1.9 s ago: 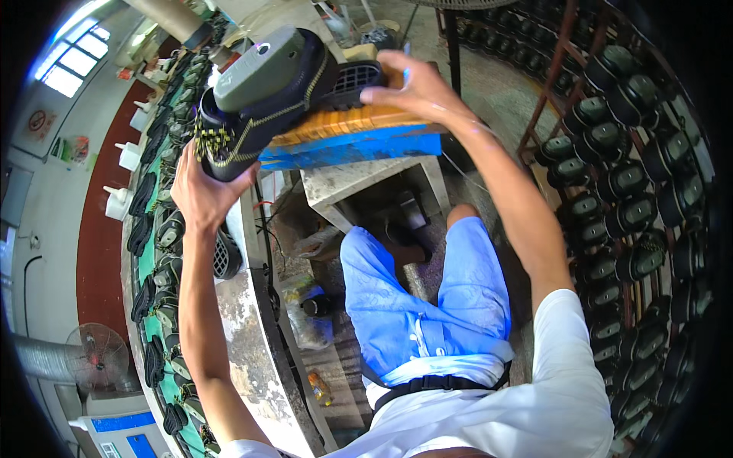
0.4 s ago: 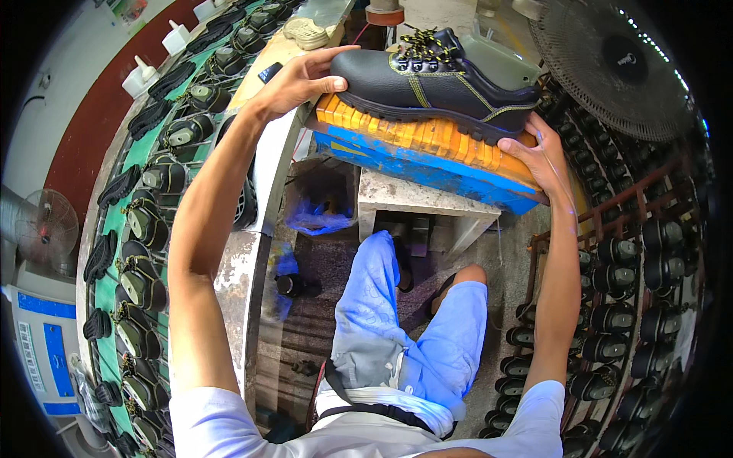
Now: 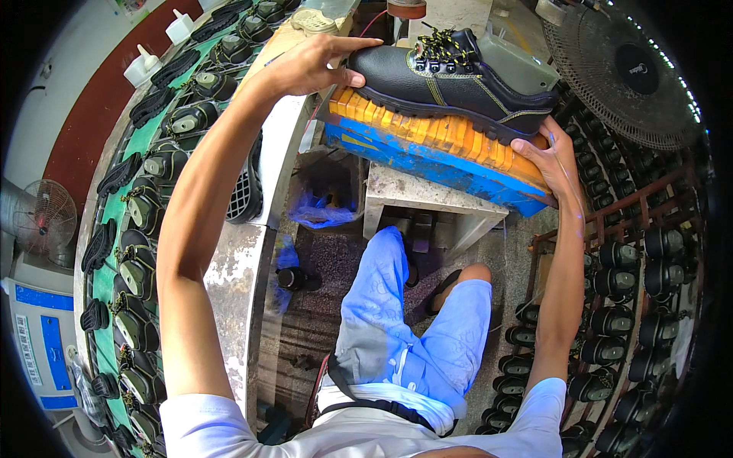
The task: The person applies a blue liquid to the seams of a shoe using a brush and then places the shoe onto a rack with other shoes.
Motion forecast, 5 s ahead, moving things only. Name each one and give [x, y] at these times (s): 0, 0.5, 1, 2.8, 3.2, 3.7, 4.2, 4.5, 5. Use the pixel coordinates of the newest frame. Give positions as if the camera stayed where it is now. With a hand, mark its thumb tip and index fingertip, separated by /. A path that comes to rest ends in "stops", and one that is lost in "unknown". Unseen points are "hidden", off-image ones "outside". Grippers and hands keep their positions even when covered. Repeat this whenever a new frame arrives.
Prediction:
black safety shoe on a green last: [452, 78] [447, 78] [450, 82] [457, 139] [427, 115] [448, 94] [461, 116] [473, 99] [473, 93]
thin blue applicator pen with tube: hidden hidden hidden [517, 245] [455, 162] [523, 164] [492, 190] [467, 148] [521, 160]
orange and blue turntable block: [435, 152] [436, 148] [445, 151] [437, 200] [424, 166] [439, 146] [435, 191] [444, 159] [456, 152]
black rubber sole: [441, 116] [440, 114] [443, 113] [451, 186] [426, 127] [447, 106] [451, 153] [471, 121] [465, 112]
left hand: [361, 83]/[379, 43] [361, 75]/[367, 44] [358, 70]/[366, 43] [445, 252]/[457, 239] [350, 161]/[328, 136] [368, 122]/[329, 80] [381, 196]/[385, 192] [325, 136]/[339, 119] [327, 109]/[337, 98]
right hand: [512, 141]/[519, 112] [516, 124]/[517, 103] [516, 131]/[520, 108] [510, 236]/[495, 220] [452, 161]/[436, 144] [522, 174]/[513, 154] [492, 197]/[477, 174] [465, 153]/[455, 134] [521, 168]/[514, 147]

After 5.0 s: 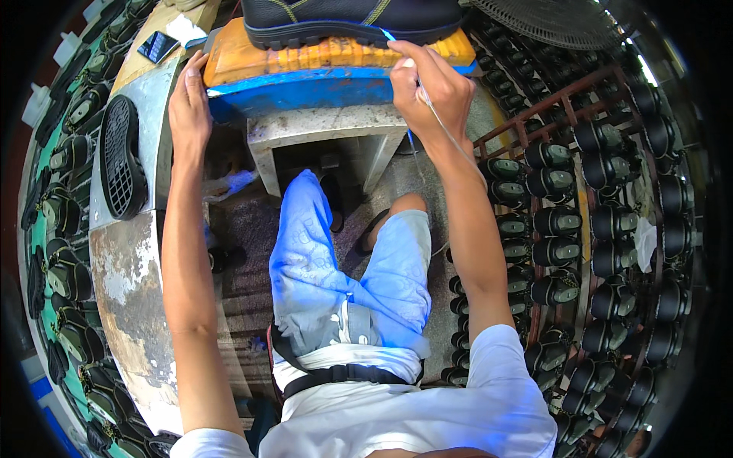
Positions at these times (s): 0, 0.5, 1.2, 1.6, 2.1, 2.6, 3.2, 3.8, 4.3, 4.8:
black safety shoe on a green last: [349, 13] [333, 14] outside outside [472, 278] [540, 320] [540, 314] hidden hidden hidden
black safety shoe on a green last: hidden hidden hidden hidden [560, 360] [560, 360] [529, 381] [508, 285] outside outside
thin blue applicator pen with tube: [407, 57] [507, 95] hidden hidden hidden hidden hidden hidden hidden hidden
orange and blue turntable block: [338, 73] [319, 74] [355, 71] [355, 71] [355, 71] [351, 76] [325, 68] [329, 69] [329, 69] [320, 74]
black rubber sole: [344, 34] [327, 46] [334, 34] [347, 15] [323, 15] [323, 15] [323, 15] [323, 15] [356, 15] [329, 31]
left hand: [193, 67]/[205, 55] [188, 53]/[195, 42] [313, 14]/outside outside [517, 189]/[556, 190] [454, 93]/[466, 82] [448, 80]/[452, 69] [467, 234]/[523, 241] [201, 60]/outside [263, 30]/outside
right hand: [408, 65]/[396, 45] [506, 90]/[491, 63] [347, 54]/[396, 26] [362, 38]/[393, 11] [439, 329]/[449, 306] [537, 342]/[521, 321] [511, 399]/[494, 386] [467, 347]/[470, 309] [387, 46]/[412, 14] [388, 47]/[401, 17]

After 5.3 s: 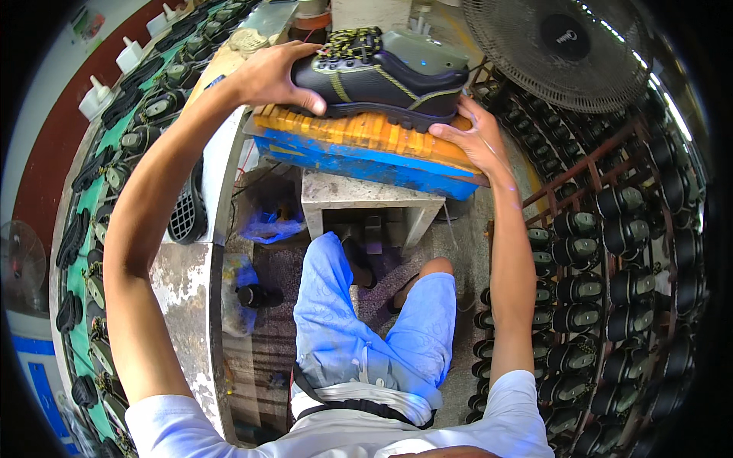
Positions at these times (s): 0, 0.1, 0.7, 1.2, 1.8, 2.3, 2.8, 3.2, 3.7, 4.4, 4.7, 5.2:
black safety shoe on a green last: [380, 76] [368, 74] [360, 79] [380, 76] [368, 76] [375, 79] [372, 83] [359, 91] [383, 208] [407, 164] [355, 204] [352, 122]
thin blue applicator pen with tube: hidden hidden hidden hidden hidden hidden hidden [512, 155] [505, 223] [466, 213] [445, 226] [374, 155]
orange and blue turntable block: [366, 149] [367, 146] [368, 151] [367, 149] [367, 146] [368, 148] [368, 150] [369, 150] [381, 194] [399, 176] [376, 193] [354, 156]
black rubber sole: [378, 112] [364, 111] [360, 114] [375, 113] [363, 112] [366, 112] [362, 114] [360, 119] [379, 179] [404, 163] [372, 181] [352, 123]
left hand: [320, 113]/[314, 46] [296, 90]/[302, 44] [282, 94]/[298, 53] [335, 109]/[320, 55] [280, 74]/[291, 55] [287, 88]/[292, 55] [281, 88]/[286, 58] [280, 113]/[270, 85] [401, 246]/[419, 222] [465, 247]/[480, 220] [390, 245]/[400, 230] [279, 157]/[252, 138]
right hand: [431, 129]/[444, 95] [434, 128]/[445, 94] [436, 128]/[443, 99] [432, 126]/[440, 92] [434, 130]/[444, 94] [430, 129]/[442, 90] [435, 122]/[440, 100] [518, 155]/[509, 136] [509, 232]/[490, 210] [467, 210]/[451, 191] [441, 221]/[423, 207] [370, 149]/[357, 134]

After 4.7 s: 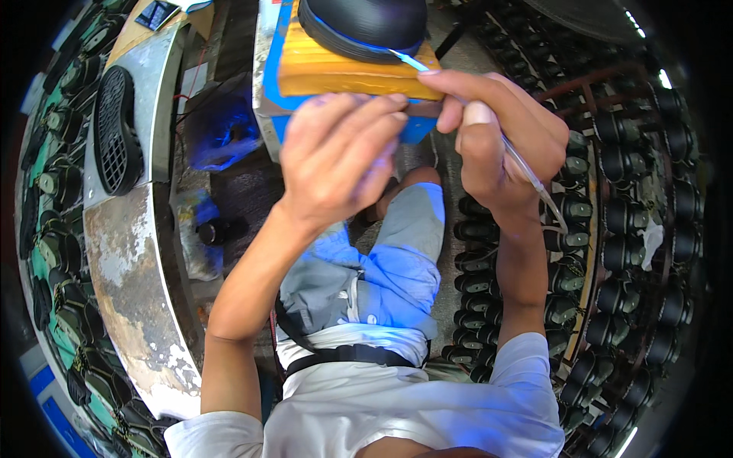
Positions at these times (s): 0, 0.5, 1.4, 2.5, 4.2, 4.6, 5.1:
black safety shoe on a green last: [364, 21] outside outside outside outside [360, 12] [473, 295]
thin blue applicator pen with tube: [470, 105] [354, 26] [442, 65] [431, 24] hidden [528, 141] hidden
orange and blue turntable block: [353, 80] [322, 40] [371, 67] [354, 36] [344, 32] stops
black rubber sole: [355, 50] [319, 1] [377, 27] outside outside outside outside
left hand: [379, 139]/[394, 117] [222, 45]/[188, 34] [346, 95]/[338, 72] [196, 30]/[207, 17] outside [323, 63]/outside [491, 302]/[524, 319]
right hand: [462, 99]/[437, 78] [348, 19]/[330, 3] [446, 69]/[416, 40] [433, 29]/[421, 8] [374, 10]/outside [549, 131]/[487, 89] [442, 343]/[452, 318]

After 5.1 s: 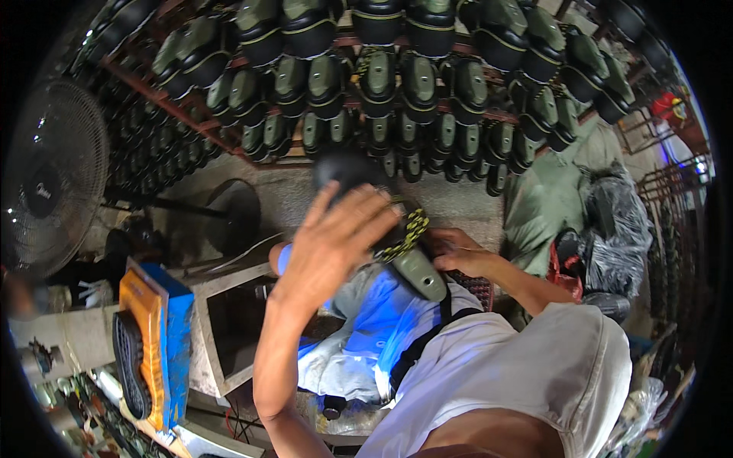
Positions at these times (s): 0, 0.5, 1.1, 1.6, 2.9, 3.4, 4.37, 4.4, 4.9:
black safety shoe on a green last: [384, 223] [520, 128] [511, 106] [511, 106] hidden hidden hidden hidden hidden
black safety shoe on a green last: [564, 120] [564, 120] [565, 119] [553, 201] [118, 350] stops
orange and blue turntable block: [158, 343] [163, 338] [174, 316] [165, 330] [164, 353] [163, 357] stops
black rubber sole: [129, 364] [129, 364] [129, 364] [129, 364] [139, 349] [142, 356] stops
left hand: [353, 256]/[377, 212] [155, 255]/[147, 241] [158, 258]/[150, 250] [154, 253]/[146, 244] [148, 400]/[118, 396] [140, 408]/[119, 393] [147, 406]/[121, 393] stops
right hand: [432, 268]/[417, 237] [538, 151]/[525, 153] [566, 130]/[571, 134] [560, 220]/[563, 223] [137, 322]/[117, 299] [137, 314]/[118, 293] [136, 306]/[117, 290] [136, 307]/[117, 291] [124, 310]/[117, 295]

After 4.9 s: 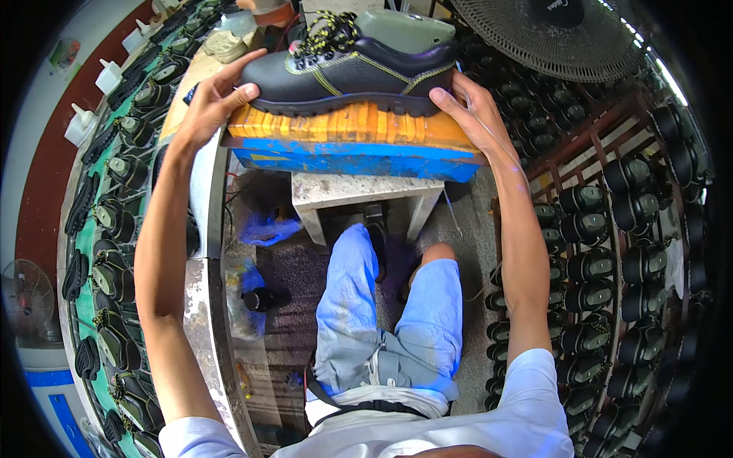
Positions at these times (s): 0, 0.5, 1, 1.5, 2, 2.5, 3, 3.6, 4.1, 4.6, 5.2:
black safety shoe on a green last: [349, 66] [352, 66] [339, 77] [387, 128] [412, 106] [338, 141] [346, 91] [391, 96] [366, 83] [380, 75] [363, 62]
thin blue applicator pen with tube: [459, 69] [461, 70] [507, 135] [504, 230] [455, 199] [401, 203] [382, 127] [437, 171] [361, 142] [428, 126] [525, 163]
orange and blue turntable block: [353, 141] [356, 138] [361, 147] [391, 182] [388, 159] [343, 191] [350, 140] [389, 176] [354, 148] [373, 137] [360, 129]
black rubber sole: [347, 103] [349, 102] [350, 112] [378, 168] [395, 141] [326, 175] [339, 105] [382, 143] [369, 108] [379, 97] [363, 99]
left hand: [262, 87]/[266, 52] [258, 91]/[263, 55] [263, 119]/[252, 89] [435, 250]/[449, 217] [472, 238]/[488, 209] [319, 229]/[325, 218] [281, 147]/[227, 125] [336, 165]/[323, 142] [240, 158]/[247, 139] [241, 136]/[250, 121] [231, 135]/[235, 120]
right hand: [431, 91]/[430, 73] [428, 96]/[431, 74] [515, 138]/[503, 119] [507, 239]/[482, 198] [456, 194]/[434, 171] [395, 200]/[370, 189] [382, 128]/[360, 113] [437, 179]/[419, 156] [369, 145]/[346, 128] [430, 137]/[419, 115] [518, 165]/[500, 130]

